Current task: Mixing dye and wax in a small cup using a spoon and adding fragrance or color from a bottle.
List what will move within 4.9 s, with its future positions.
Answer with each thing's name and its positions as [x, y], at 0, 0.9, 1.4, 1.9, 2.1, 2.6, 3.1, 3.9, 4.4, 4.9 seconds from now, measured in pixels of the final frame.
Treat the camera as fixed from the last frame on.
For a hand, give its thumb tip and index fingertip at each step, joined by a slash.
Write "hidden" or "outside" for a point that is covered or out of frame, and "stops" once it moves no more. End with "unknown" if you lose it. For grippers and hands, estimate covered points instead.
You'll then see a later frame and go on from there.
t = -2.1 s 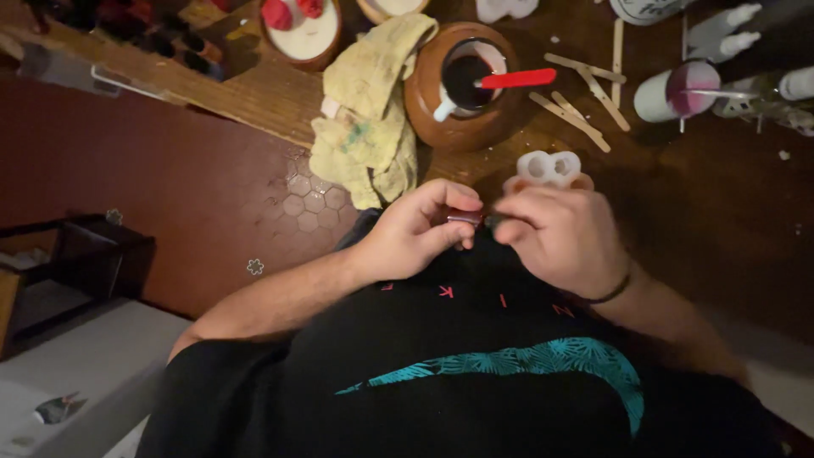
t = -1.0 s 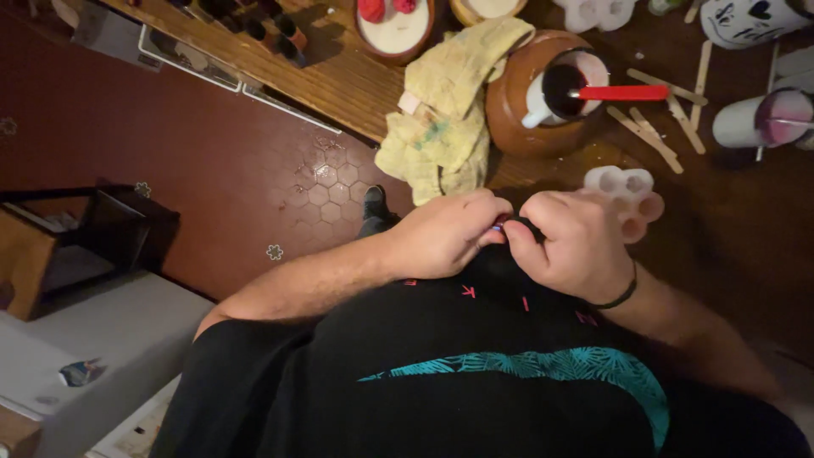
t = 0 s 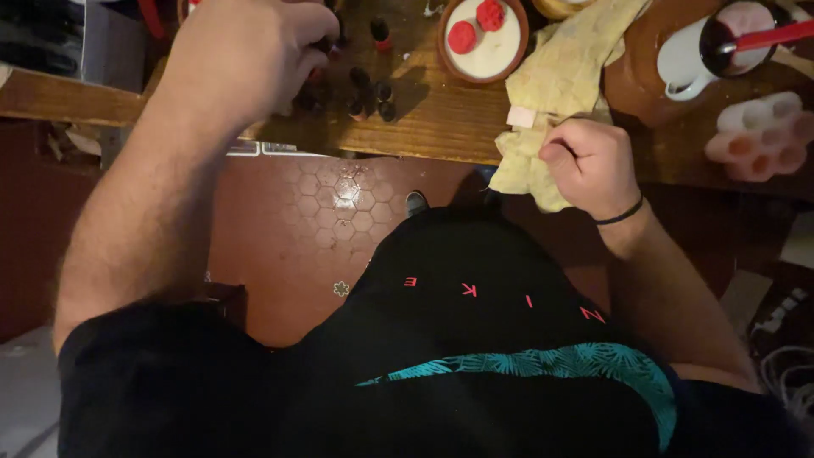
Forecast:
red-handled spoon: [767, 37] [767, 37] [767, 37] [773, 32] [755, 37] [756, 35] [785, 26] [788, 23] [770, 23] [775, 38]
left hand: [317, 61]/[310, 44] [328, 31]/[357, 11] [548, 150]/[554, 132] [751, 109]/[693, 68] [724, 110]/[675, 78] [686, 112]/[663, 83] [683, 95]/[672, 83] stops
right hand: [540, 149]/[549, 151] [525, 151]/[540, 152] [597, 193]/[608, 174] outside outside [796, 25]/outside outside outside outside outside/[810, 7]

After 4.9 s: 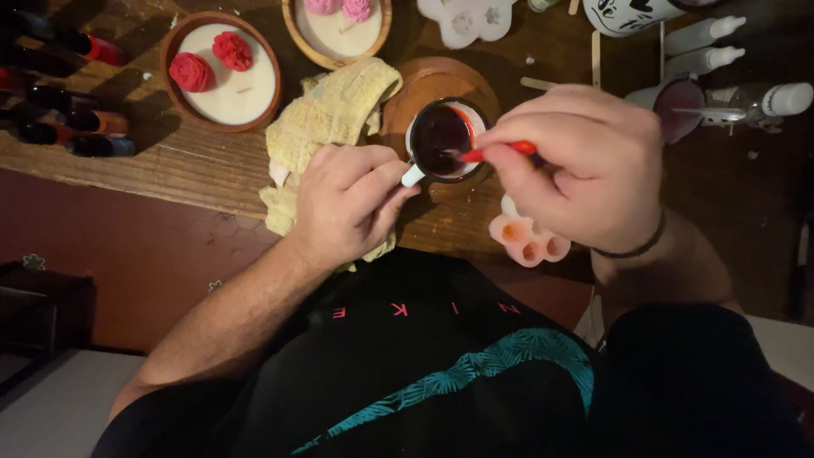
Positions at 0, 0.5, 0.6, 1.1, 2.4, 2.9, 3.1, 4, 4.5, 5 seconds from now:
red-handled spoon: [488, 153] [492, 133] [482, 151] [493, 127] [488, 135] [484, 152] [482, 137] [498, 143] [482, 142] [499, 144]
left hand: [414, 187]/[409, 172] [415, 187]/[410, 173] [414, 187]/[411, 172] [414, 187]/[409, 173] [413, 186]/[410, 172] [415, 187]/[412, 171] [416, 186]/[413, 171] [408, 178]/[408, 159] [403, 169]/[408, 146] [404, 168]/[408, 144]
right hand: [487, 127]/[483, 139] [493, 112]/[488, 122] [480, 131]/[479, 138] [498, 106]/[495, 112] [494, 112]/[487, 120] [490, 123]/[485, 136] [490, 115]/[483, 122] [498, 111]/[496, 124] [487, 121]/[483, 130] [503, 115]/[498, 132]

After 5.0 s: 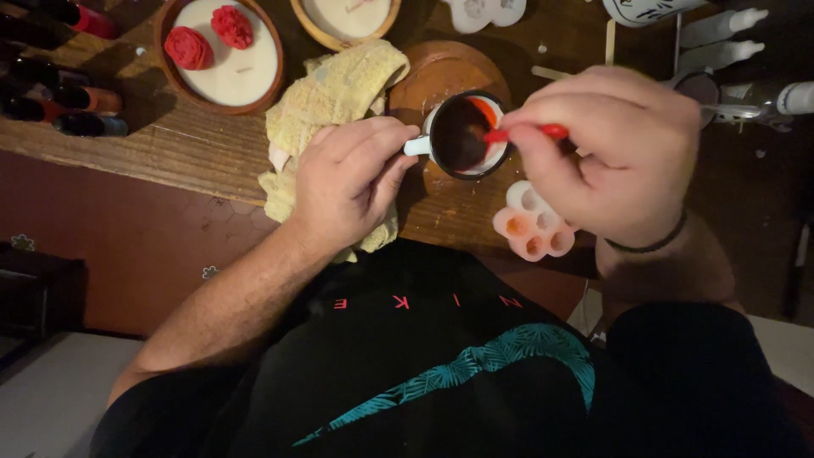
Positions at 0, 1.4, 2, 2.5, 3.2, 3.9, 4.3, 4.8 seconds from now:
small white enamel cup: [467, 135] [465, 132] [467, 132] [464, 131] [450, 134] stops
red-handled spoon: [514, 134] [511, 128] [520, 124] [508, 137] [521, 113] [533, 109] [565, 103] [551, 143]
left hand: [411, 156]/[416, 131] [411, 155]/[415, 134] [413, 155]/[417, 136] [413, 155]/[417, 136] [406, 173]/[412, 151] [411, 175]/[412, 157] [410, 172]/[411, 155] [412, 176]/[406, 148]
right hand: [519, 103]/[513, 120] [505, 111]/[506, 122] [520, 99]/[518, 112] [512, 105]/[507, 119] [548, 84]/[531, 86] [591, 73]/[565, 85] [653, 68]/[620, 79] [621, 123]/[589, 129]

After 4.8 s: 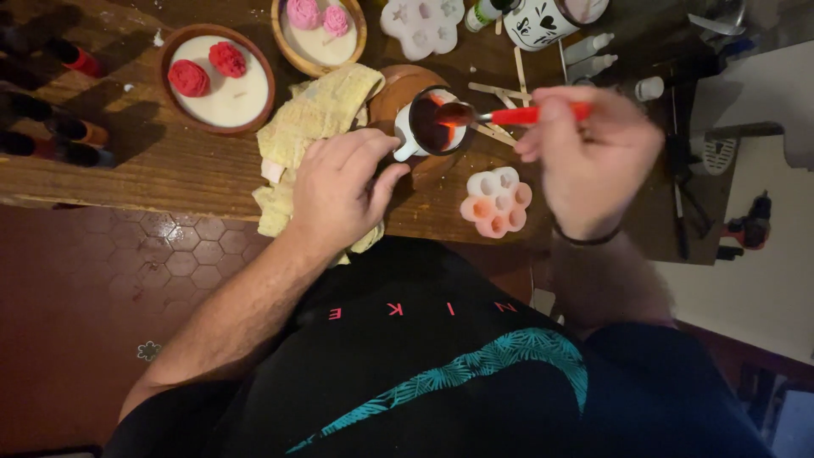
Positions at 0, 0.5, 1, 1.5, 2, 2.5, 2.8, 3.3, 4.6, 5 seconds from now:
red-handled spoon: [511, 116] [463, 138] [466, 132] [474, 112] [455, 124] [472, 117] [465, 125] [467, 111] [470, 118] [453, 125]
right hand: [556, 95]/[537, 100] [472, 126]/[467, 122] [478, 113]/[472, 114] [482, 98]/[475, 102] [462, 103]/[460, 110] [479, 97]/[476, 105] [472, 103]/[468, 111] [480, 93]/[468, 101] [483, 97]/[472, 105] [458, 105]/[452, 118]

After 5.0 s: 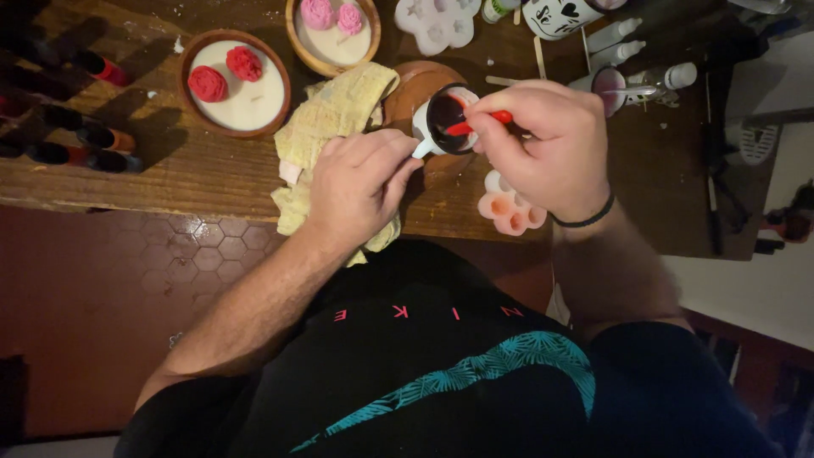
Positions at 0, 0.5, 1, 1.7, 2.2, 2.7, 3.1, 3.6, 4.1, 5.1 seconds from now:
red-handled spoon: [471, 126] [484, 126] [474, 130] [492, 120] [484, 111] [473, 131] [483, 127] [483, 114] [488, 128] [486, 129]
right hand: [476, 105]/[470, 119] [489, 105]/[485, 115] [480, 110]/[475, 121] [501, 99]/[492, 113] [495, 95]/[484, 106] [481, 107]/[475, 118] [495, 103]/[483, 115] [496, 96]/[486, 109] [499, 106]/[488, 119] [497, 107]/[487, 121]

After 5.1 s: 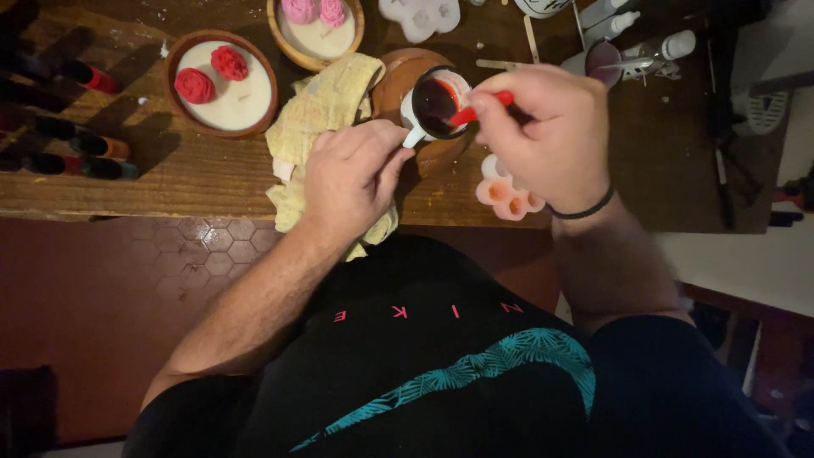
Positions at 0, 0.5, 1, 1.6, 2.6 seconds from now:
red-handled spoon: [472, 112] [471, 95] [477, 106] [465, 112] [463, 113]
right hand: [481, 88]/[472, 104] [483, 78]/[468, 88] [485, 80]/[474, 95] [479, 83]/[465, 101] [475, 84]/[462, 100]

